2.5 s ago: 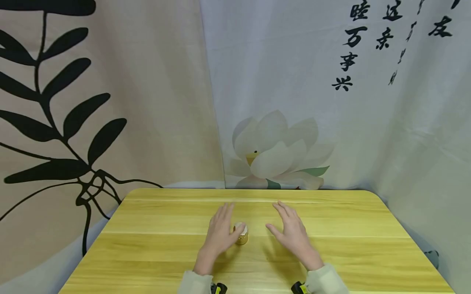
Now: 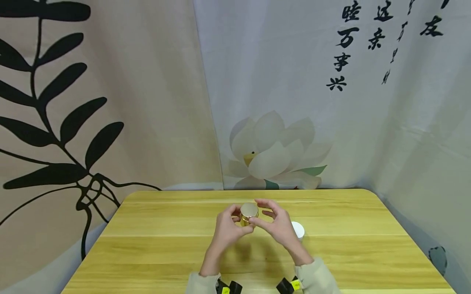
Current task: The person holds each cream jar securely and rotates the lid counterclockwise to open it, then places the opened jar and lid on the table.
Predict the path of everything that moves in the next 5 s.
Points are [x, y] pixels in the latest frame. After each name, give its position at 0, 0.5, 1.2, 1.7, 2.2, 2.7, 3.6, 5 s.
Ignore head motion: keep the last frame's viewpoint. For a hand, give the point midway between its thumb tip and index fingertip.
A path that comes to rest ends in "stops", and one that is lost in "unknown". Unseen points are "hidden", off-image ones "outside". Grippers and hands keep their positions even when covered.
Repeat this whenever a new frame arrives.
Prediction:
gold cream jar: [247, 220] [253, 208] [254, 208] [253, 208] stops
gold jar lid: [249, 212] [255, 198] [259, 196] [257, 196] [256, 197] stops
left hand: [247, 218] [252, 206] [255, 206] [253, 205] stops
right hand: [248, 209] [250, 197] [250, 196] [253, 197] [251, 197] stops

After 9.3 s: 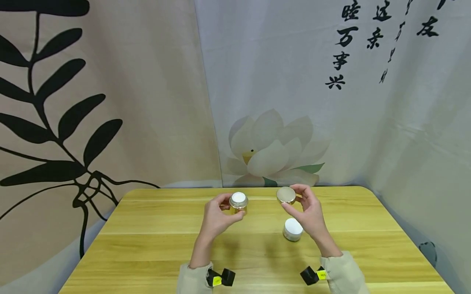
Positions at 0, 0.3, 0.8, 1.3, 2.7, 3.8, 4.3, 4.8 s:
gold cream jar: [238, 203] [237, 204] [237, 205] [236, 205] [234, 204] [228, 208] [220, 214] [214, 224]
gold jar lid: [286, 195] [297, 199] [311, 204] [318, 211] [324, 248] [324, 253] stops
left hand: [237, 205] [236, 206] [235, 206] [234, 206] [232, 207] [226, 209] [217, 216] [211, 226]
right hand: [282, 197] [292, 199] [306, 205] [311, 210] [314, 248] [314, 254] stops

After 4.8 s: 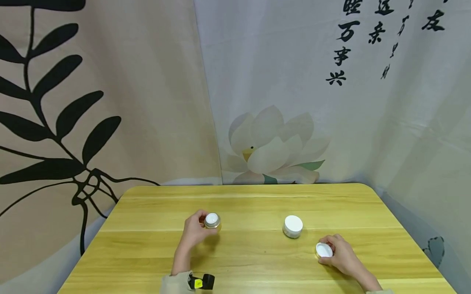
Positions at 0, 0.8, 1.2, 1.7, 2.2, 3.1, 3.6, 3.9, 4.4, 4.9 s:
gold cream jar: [213, 222] [211, 234] [211, 235] stops
left hand: [210, 224] [209, 235] [208, 236] [208, 238] [208, 236] [244, 218] [270, 219] [278, 220] [285, 223] [287, 226]

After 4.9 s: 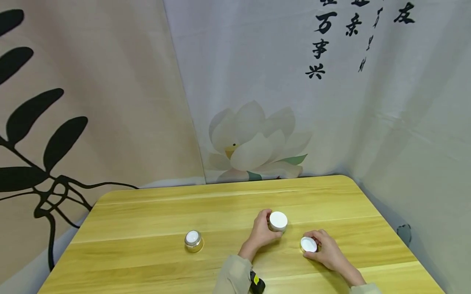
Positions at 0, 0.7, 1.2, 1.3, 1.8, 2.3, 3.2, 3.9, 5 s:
white-lidded cream jar: [277, 222] [277, 222] [271, 219] [271, 218] [263, 207] [256, 193] [245, 175] stops
left hand: [272, 222] [273, 224] [267, 220] [266, 219] [259, 208] [251, 194] [240, 176] stops
right hand: [299, 245] [299, 245] [298, 245] [299, 245] [299, 245] [299, 245] [298, 245] [279, 193] [242, 174]

